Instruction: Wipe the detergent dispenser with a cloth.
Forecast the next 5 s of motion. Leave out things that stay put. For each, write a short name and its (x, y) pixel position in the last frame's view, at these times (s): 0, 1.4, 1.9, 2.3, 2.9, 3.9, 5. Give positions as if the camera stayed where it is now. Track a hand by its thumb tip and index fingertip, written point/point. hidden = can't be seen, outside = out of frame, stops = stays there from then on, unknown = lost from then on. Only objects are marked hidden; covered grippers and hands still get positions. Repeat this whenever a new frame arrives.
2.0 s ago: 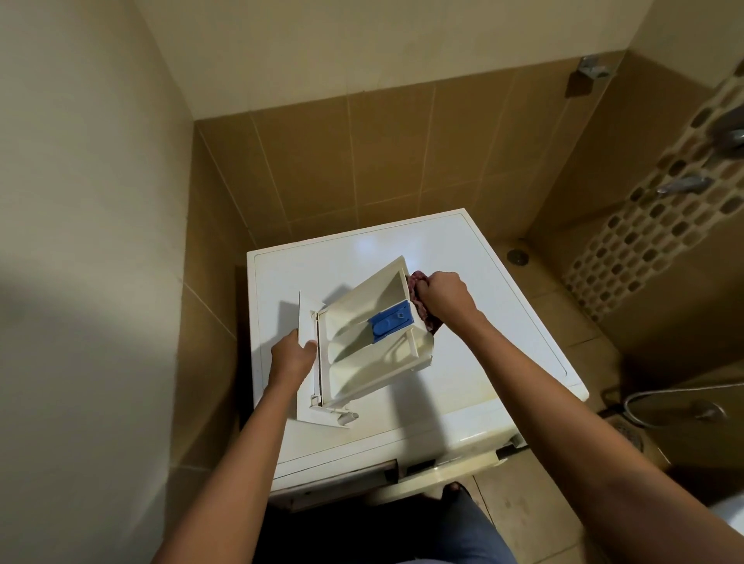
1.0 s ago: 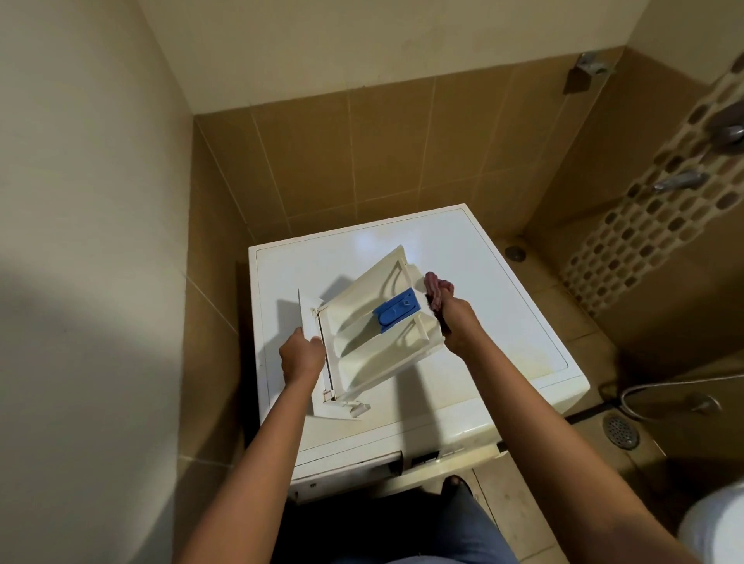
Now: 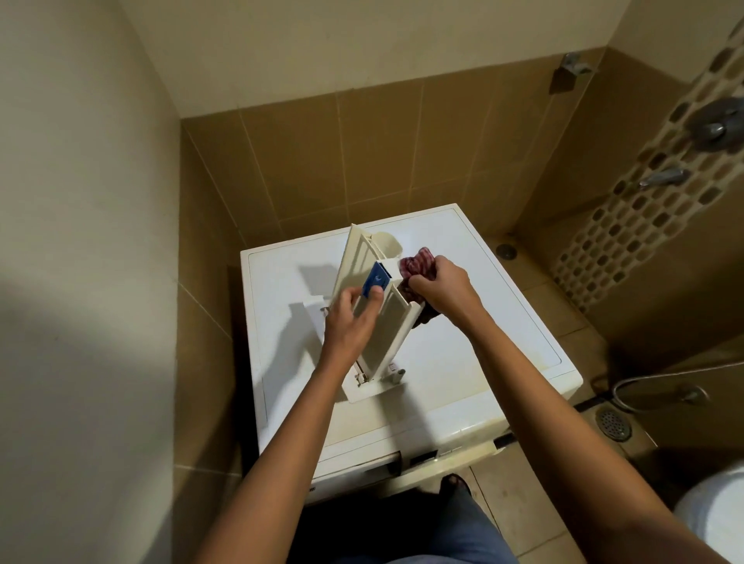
white detergent dispenser drawer with blue insert: (370, 316) (351, 309) (350, 311) (346, 312) (357, 315) stops
red checkered cloth: (418, 279) (381, 333) (374, 342) (370, 324) (378, 280) (397, 294) (418, 251)
left hand: (375, 285)/(367, 291) (358, 272)/(353, 278) (354, 273)/(353, 279) (349, 274)/(347, 280) (357, 261)/(357, 261) (348, 259)/(345, 256) (348, 259)/(350, 253)
right hand: (412, 277)/(421, 276) (385, 320)/(394, 296) (372, 337)/(372, 322) (374, 337)/(371, 310) (379, 292)/(371, 269) (373, 268)/(380, 259) (418, 229)/(401, 219)

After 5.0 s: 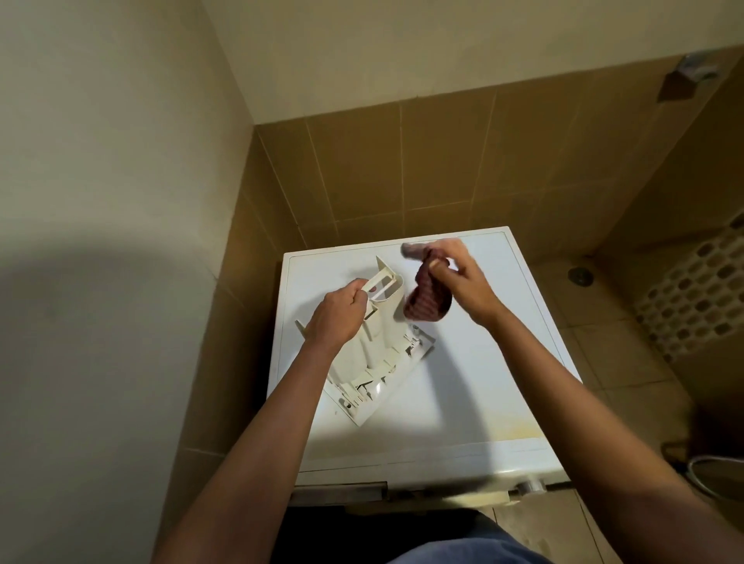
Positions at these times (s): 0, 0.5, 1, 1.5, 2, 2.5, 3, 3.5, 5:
white detergent dispenser drawer with blue insert: (366, 341) (362, 342) (365, 341) (368, 343) (379, 309) (372, 299) (359, 298) (371, 308) (392, 320)
red checkered cloth: (428, 287) (395, 314) (411, 326) (425, 355) (399, 279) (373, 283) (355, 290) (359, 306) (404, 309)
left hand: (359, 285)/(365, 277) (358, 287)/(361, 277) (391, 295)/(374, 297) (392, 321)/(375, 303) (369, 299)/(352, 290) (356, 303)/(341, 292) (341, 309)/(327, 285) (353, 327)/(338, 301) (376, 360)/(356, 321)
right hand: (432, 264)/(414, 252) (381, 304)/(379, 293) (412, 304)/(404, 297) (406, 305)/(390, 317) (407, 291)/(396, 260) (366, 306)/(365, 268) (352, 309)/(341, 276) (346, 269)/(327, 263) (390, 287)/(391, 287)

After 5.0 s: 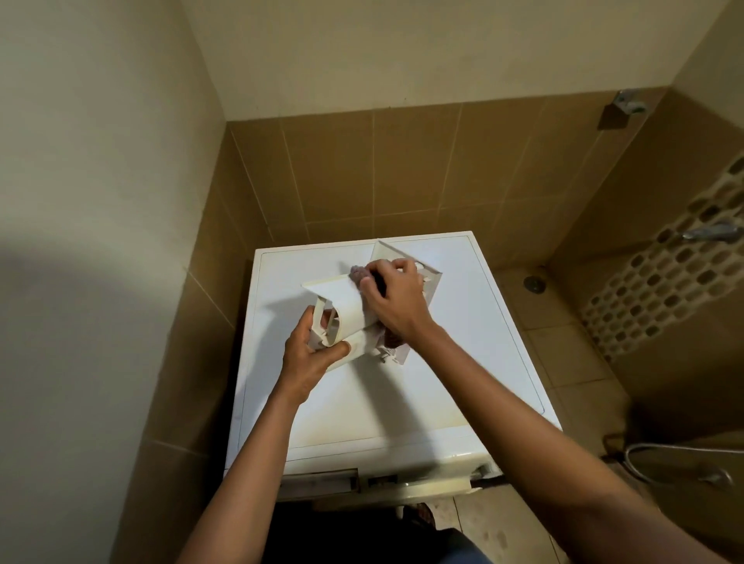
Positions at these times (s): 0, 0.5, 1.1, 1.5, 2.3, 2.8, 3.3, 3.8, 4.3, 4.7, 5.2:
white detergent dispenser drawer with blue insert: (367, 307) (361, 311) (366, 310) (370, 307) (348, 310) (351, 310) (341, 311) (345, 301) (354, 311) (346, 317) (345, 326)
red checkered cloth: (378, 297) (402, 319) (403, 313) (409, 312) (385, 305) (385, 308) (342, 305) (333, 292) (359, 301) (336, 343) (374, 333)
left hand: (351, 344)/(332, 308) (345, 356)/(326, 313) (347, 342)/(333, 300) (349, 338)/(342, 301) (334, 348)/(321, 311) (338, 354)/(323, 314) (331, 356)/(319, 320) (329, 324)/(321, 295) (333, 322)/(328, 311) (315, 314)/(320, 324) (315, 335)/(317, 338)
right hand: (366, 276)/(366, 277) (391, 263)/(394, 265) (387, 271)/(379, 273) (407, 258)/(404, 255) (369, 265)/(361, 269) (366, 263)/(364, 265) (341, 284)/(321, 272) (320, 295)/(317, 265) (341, 322)/(345, 289) (337, 365)/(332, 325) (371, 331)/(385, 306)

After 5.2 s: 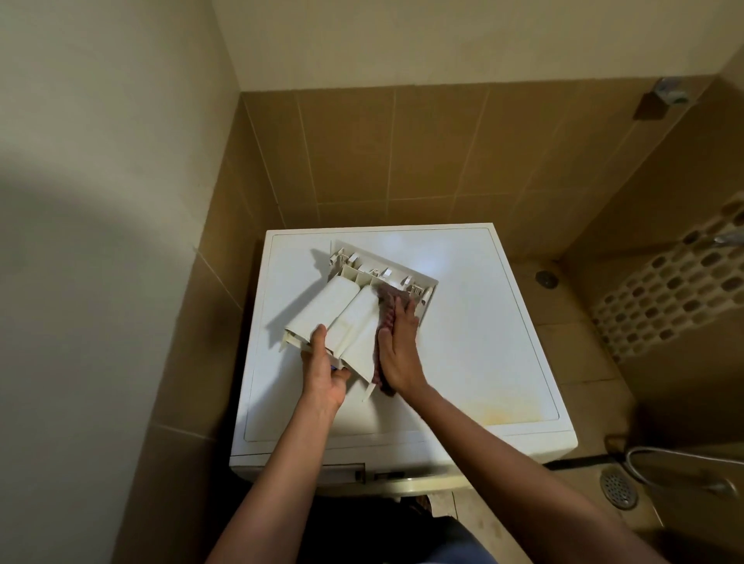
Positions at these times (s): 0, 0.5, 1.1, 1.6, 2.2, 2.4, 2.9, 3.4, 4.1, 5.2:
white detergent dispenser drawer with blue insert: (358, 319) (355, 323) (349, 332) (348, 333) (364, 274) (370, 279) (355, 298) (346, 298) (342, 301) (345, 294)
red checkered cloth: (388, 328) (375, 398) (383, 276) (384, 281) (378, 258) (375, 287) (407, 317) (365, 305) (311, 273) (379, 306)
left hand: (327, 326)/(328, 328) (318, 342)/(330, 356) (318, 360)/(321, 362) (319, 351)/(325, 361) (315, 219)/(352, 239) (334, 260)/(361, 276) (313, 280)/(334, 296) (291, 267)/(316, 284) (267, 266)/(310, 258) (318, 257)/(314, 285)
right hand: (386, 326)/(401, 299) (377, 367)/(384, 364) (383, 280)/(389, 272) (382, 284)/(387, 272) (401, 268)/(390, 254) (402, 294)/(385, 279) (410, 292)/(406, 267) (356, 303)/(365, 268) (295, 271)/(297, 242) (376, 323)/(373, 286)

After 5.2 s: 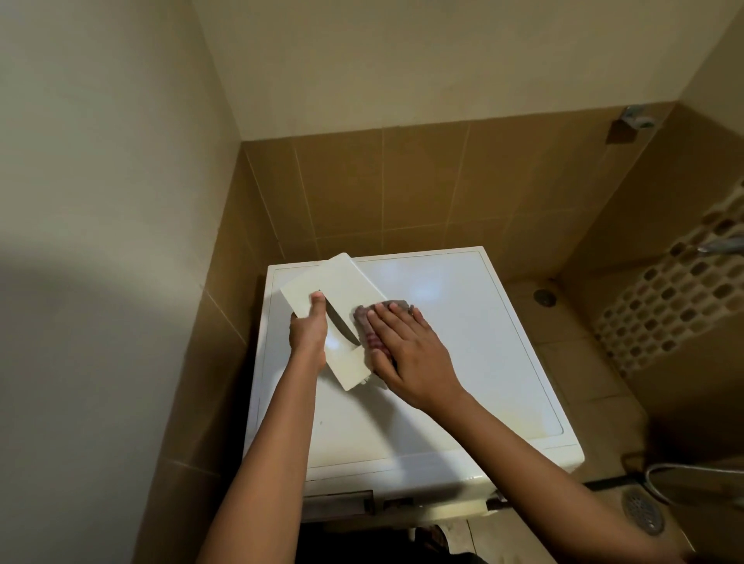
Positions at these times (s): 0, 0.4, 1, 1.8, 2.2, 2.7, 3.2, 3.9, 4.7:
white detergent dispenser drawer with blue insert: (344, 321) (337, 330) (336, 329) (387, 330) (395, 348) (399, 372) (402, 377) stops
red checkered cloth: (377, 329) (339, 303) (378, 332) (376, 353) (386, 413) (424, 364) (436, 339) (372, 378) (427, 375)
left hand: (318, 288)/(315, 314) (315, 294)/(311, 321) (317, 298)/(310, 321) (376, 309)/(374, 339) (373, 340)/(360, 363) (365, 346)/(367, 361) (373, 340)/(361, 358) (361, 328)/(363, 338) (359, 329)/(359, 337)
right hand: (374, 345)/(370, 311) (325, 287)/(330, 258) (365, 295)/(370, 313) (374, 360)/(378, 356) (372, 382)/(378, 384) (444, 343)/(421, 335) (468, 309)/(421, 308) (373, 381)/(364, 385) (442, 356)/(429, 361)

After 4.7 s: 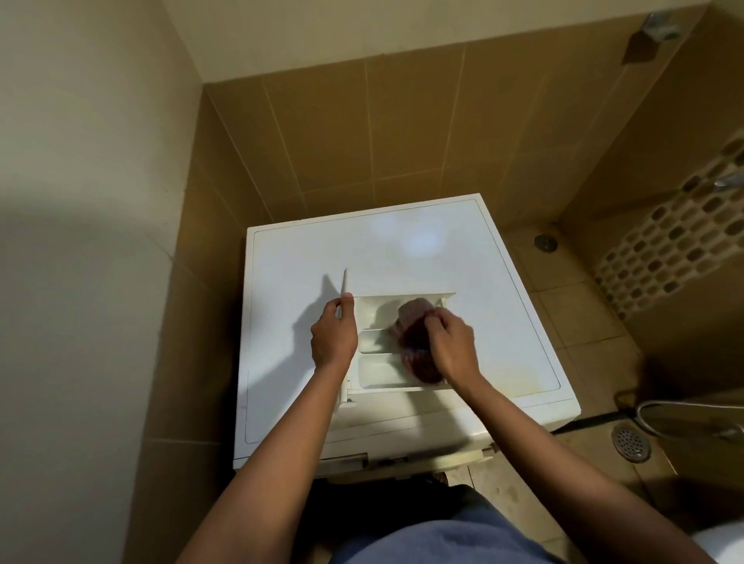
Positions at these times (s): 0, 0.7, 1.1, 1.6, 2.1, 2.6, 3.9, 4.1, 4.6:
red checkered cloth: (418, 340) (394, 345) (402, 350) (390, 368) (410, 370) (414, 371) (435, 346) (481, 330) (374, 310)
right hand: (434, 319)/(419, 325) (363, 357)/(368, 353) (375, 360)/(358, 351) (396, 364)/(401, 361) (405, 376)/(412, 384) (418, 386)/(412, 388) (444, 346)/(437, 333) (513, 299)/(495, 312) (360, 302)/(359, 302)

